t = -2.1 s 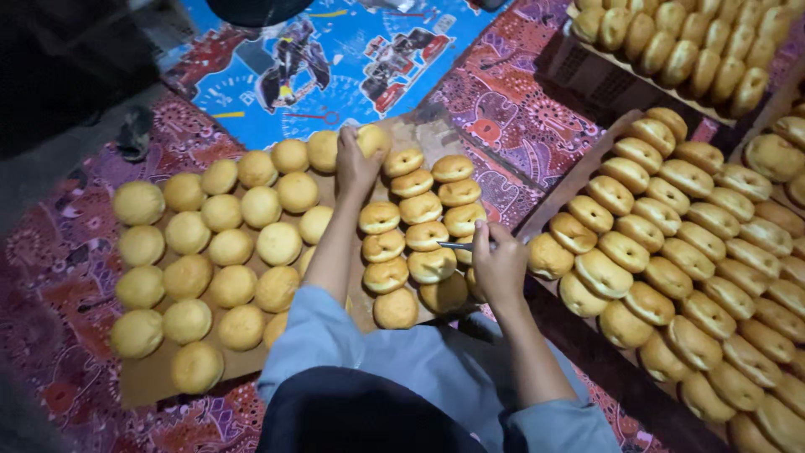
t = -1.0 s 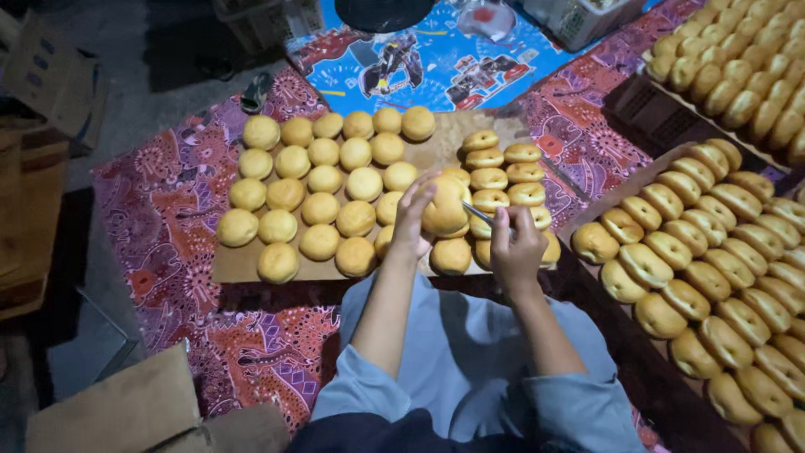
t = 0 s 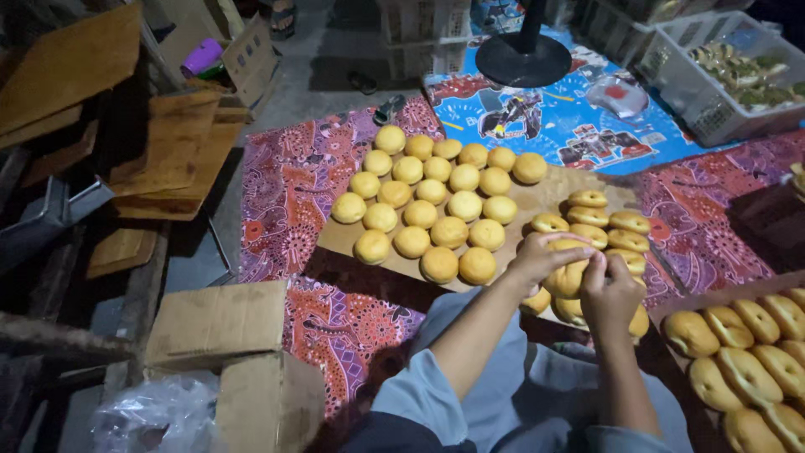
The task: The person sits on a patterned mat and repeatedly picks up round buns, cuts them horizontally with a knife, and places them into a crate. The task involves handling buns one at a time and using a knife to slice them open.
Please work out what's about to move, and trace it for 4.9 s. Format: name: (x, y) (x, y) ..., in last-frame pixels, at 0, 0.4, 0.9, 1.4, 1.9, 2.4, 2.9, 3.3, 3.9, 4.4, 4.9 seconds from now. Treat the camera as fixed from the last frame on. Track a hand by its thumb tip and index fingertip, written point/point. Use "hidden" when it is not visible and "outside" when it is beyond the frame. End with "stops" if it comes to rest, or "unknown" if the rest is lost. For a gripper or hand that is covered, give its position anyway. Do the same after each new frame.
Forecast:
small metal knife: hidden hidden hidden hidden hidden hidden hidden hidden (605, 284) (642, 300) (655, 308)
round golden bun: (569, 267) (574, 267) (584, 263) (586, 274) (578, 279) (595, 272) (595, 273) (596, 270) (608, 269) (538, 194) (549, 201)
left hand: (589, 253)/(592, 245) (584, 247)/(585, 239) (584, 243)/(589, 239) (590, 253)/(593, 249) (569, 254)/(574, 256) (577, 250)/(585, 249) (573, 246)/(578, 246) (566, 245)/(572, 246) (590, 309)/(578, 255) (516, 223)/(512, 198) (524, 224)/(535, 207)
right hand: (599, 254)/(596, 266) (610, 258)/(606, 273) (629, 261)/(620, 275) (608, 266)/(600, 277) (578, 266)/(573, 279) (610, 264)/(605, 277) (615, 265)/(608, 276) (614, 268)/(605, 277) (634, 267)/(626, 280) (682, 291)/(668, 306) (697, 297)/(682, 315)

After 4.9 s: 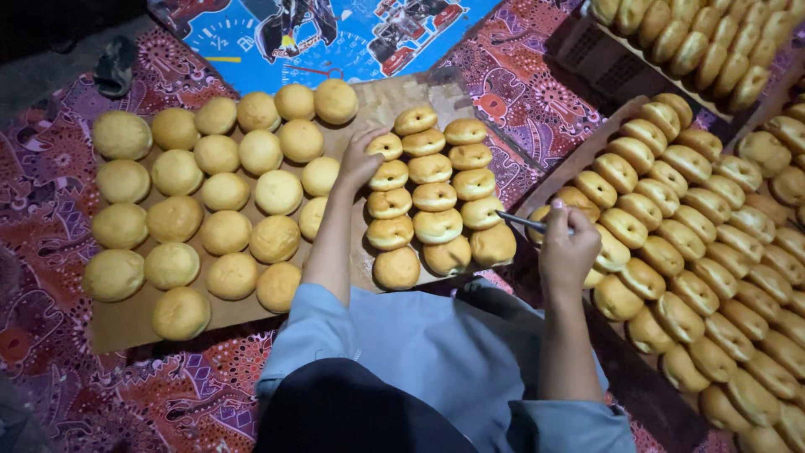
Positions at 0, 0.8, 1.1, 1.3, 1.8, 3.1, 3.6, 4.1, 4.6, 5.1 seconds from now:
small metal knife: (526, 223) (527, 213) (497, 214) (470, 213) (464, 231) (476, 234) (459, 249) hidden hidden hidden
round golden bun: (336, 101) (347, 83) (359, 99) (366, 132) (355, 298) (416, 269) (414, 287) (451, 330) (447, 319) (441, 320)
left hand: (378, 156)/(383, 131) (357, 111)/(323, 85) (364, 114)/(332, 97) (348, 136)/(337, 126) (322, 218)/(367, 212) (376, 201)/(384, 181) (378, 207)/(392, 187) (442, 241)/(439, 209) (444, 237)/(442, 214) (443, 239)/(441, 219)
right hand: (559, 200)/(550, 219) (561, 196)/(549, 219) (525, 190)/(518, 206) (498, 188)/(492, 205) (496, 208)/(487, 230) (511, 220)/(502, 234) (487, 251)/(483, 254) (468, 250)/(467, 258) (469, 244)/(470, 259) (466, 242)/(467, 249)

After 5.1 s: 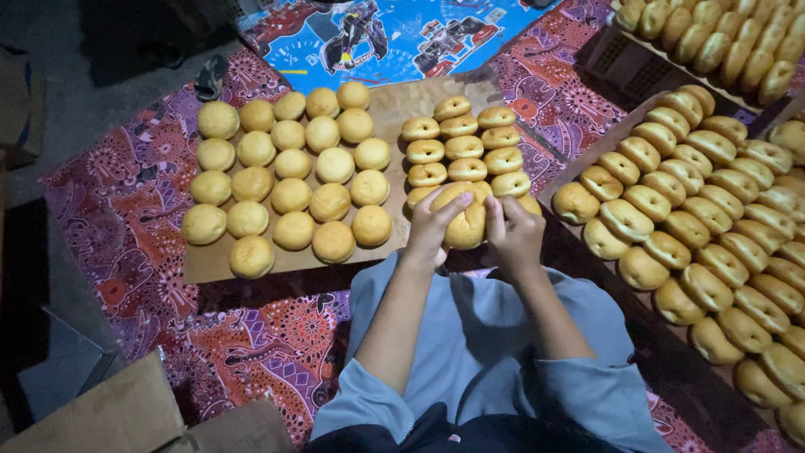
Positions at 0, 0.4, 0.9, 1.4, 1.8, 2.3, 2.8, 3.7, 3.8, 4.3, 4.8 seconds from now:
small metal knife: hidden hidden hidden hidden (485, 202) (521, 193) (525, 190) (493, 199) (487, 202) (431, 214) (424, 225)
round golden bun: (462, 215) (470, 212) (465, 209) (466, 201) (467, 196) (403, 137) (403, 115) (405, 105) stops
round golden bun: (371, 225) (371, 225) (371, 225) (371, 225) (371, 225) (371, 225) (371, 225) (371, 225) (374, 228) (384, 205) (387, 207)
left hand: (470, 198)/(470, 185) (469, 195)/(468, 181) (463, 189)/(465, 177) (476, 233)/(469, 178) (483, 222)/(464, 172) (411, 158)/(395, 129) (387, 130)/(395, 114) (374, 232)/(348, 214) (385, 236)/(361, 209) (374, 202)/(377, 179) (390, 203)/(397, 189)
right hand: (490, 199)/(491, 209) (503, 191)/(501, 205) (494, 184)/(494, 197) (509, 179)/(511, 194) (507, 175)/(511, 189) (547, 170)/(544, 179) (547, 168)/(546, 182) (514, 174)/(515, 185) (504, 176)/(507, 191) (441, 218)/(445, 215) (434, 215)/(442, 227)

